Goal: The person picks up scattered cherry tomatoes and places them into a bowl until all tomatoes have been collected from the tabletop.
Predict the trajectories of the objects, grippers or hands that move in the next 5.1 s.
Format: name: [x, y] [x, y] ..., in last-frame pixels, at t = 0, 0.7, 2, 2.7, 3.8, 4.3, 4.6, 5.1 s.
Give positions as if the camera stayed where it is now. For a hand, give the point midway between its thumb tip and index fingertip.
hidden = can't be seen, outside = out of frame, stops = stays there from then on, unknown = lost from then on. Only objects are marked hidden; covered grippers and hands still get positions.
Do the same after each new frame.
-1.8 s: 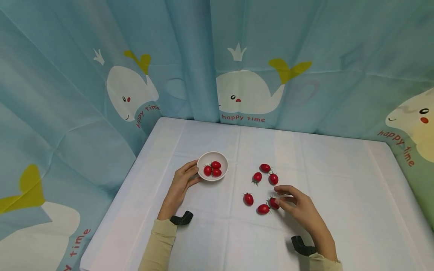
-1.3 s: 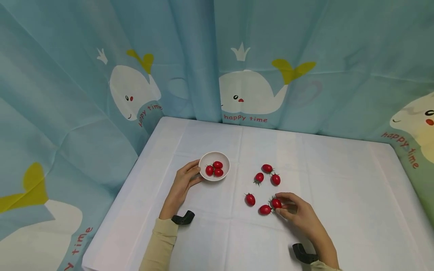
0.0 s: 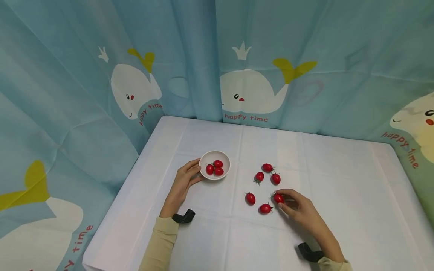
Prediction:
red cherry tomato: [279, 198] [276, 196] [243, 180] [219, 167] [213, 165] stops
right hand: [278, 200] [275, 200] [241, 184] [218, 169] [213, 168] [213, 167] [215, 171] [219, 185]

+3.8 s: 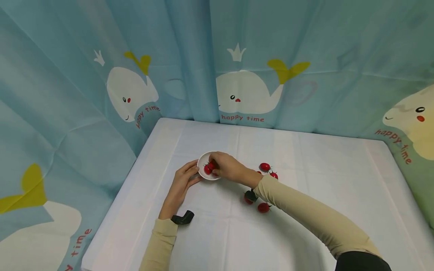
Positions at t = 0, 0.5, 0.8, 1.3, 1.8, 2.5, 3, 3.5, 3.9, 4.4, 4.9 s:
red cherry tomato: [248, 198] [248, 198] [248, 198] [248, 198] [248, 198] [248, 198] [248, 198] [249, 198] [248, 199] [246, 198] [242, 192]
right hand: [210, 168] [211, 167] [212, 172] [217, 185] [227, 191] [245, 195] [246, 200] [247, 202] [247, 203] [244, 202] [240, 195]

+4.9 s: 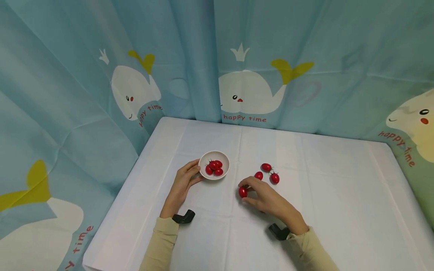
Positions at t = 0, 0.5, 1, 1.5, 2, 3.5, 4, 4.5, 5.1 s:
red cherry tomato: [243, 192] [231, 181] [224, 171] [221, 167] [218, 165] [218, 164] [223, 165] stops
right hand: [241, 195] [230, 185] [222, 174] [219, 169] [216, 169] [216, 164] [220, 166] [229, 167] [252, 170]

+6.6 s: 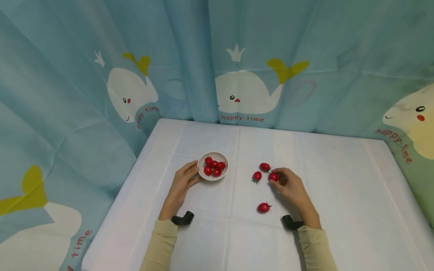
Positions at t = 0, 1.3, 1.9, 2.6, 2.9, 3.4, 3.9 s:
red cherry tomato: [274, 177] [273, 176] [266, 175] [242, 170] [234, 167] [224, 165] [219, 167]
right hand: [273, 178] [273, 177] [265, 175] [242, 172] [233, 168] [223, 166] [217, 167]

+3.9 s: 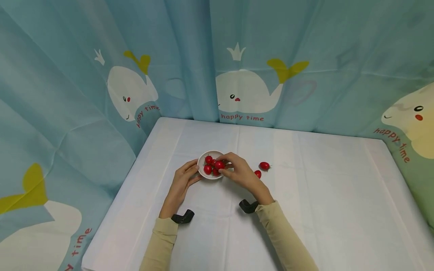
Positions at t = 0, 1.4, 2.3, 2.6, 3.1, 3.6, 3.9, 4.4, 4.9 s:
red cherry tomato: [219, 166] [210, 173] stops
right hand: [217, 166] [209, 175] [221, 180] [232, 185] [244, 192] [254, 195] [257, 200] [259, 206] [258, 210]

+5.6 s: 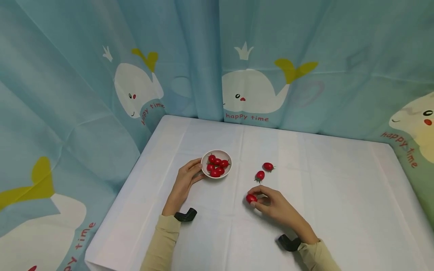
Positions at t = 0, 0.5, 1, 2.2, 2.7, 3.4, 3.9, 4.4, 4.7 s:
red cherry tomato: [252, 199] [239, 185] [229, 174] [220, 167] [220, 167] [224, 168] stops
right hand: [250, 201] [237, 187] [228, 175] [216, 170] [217, 170] [225, 170] [240, 171] [254, 172] [259, 175]

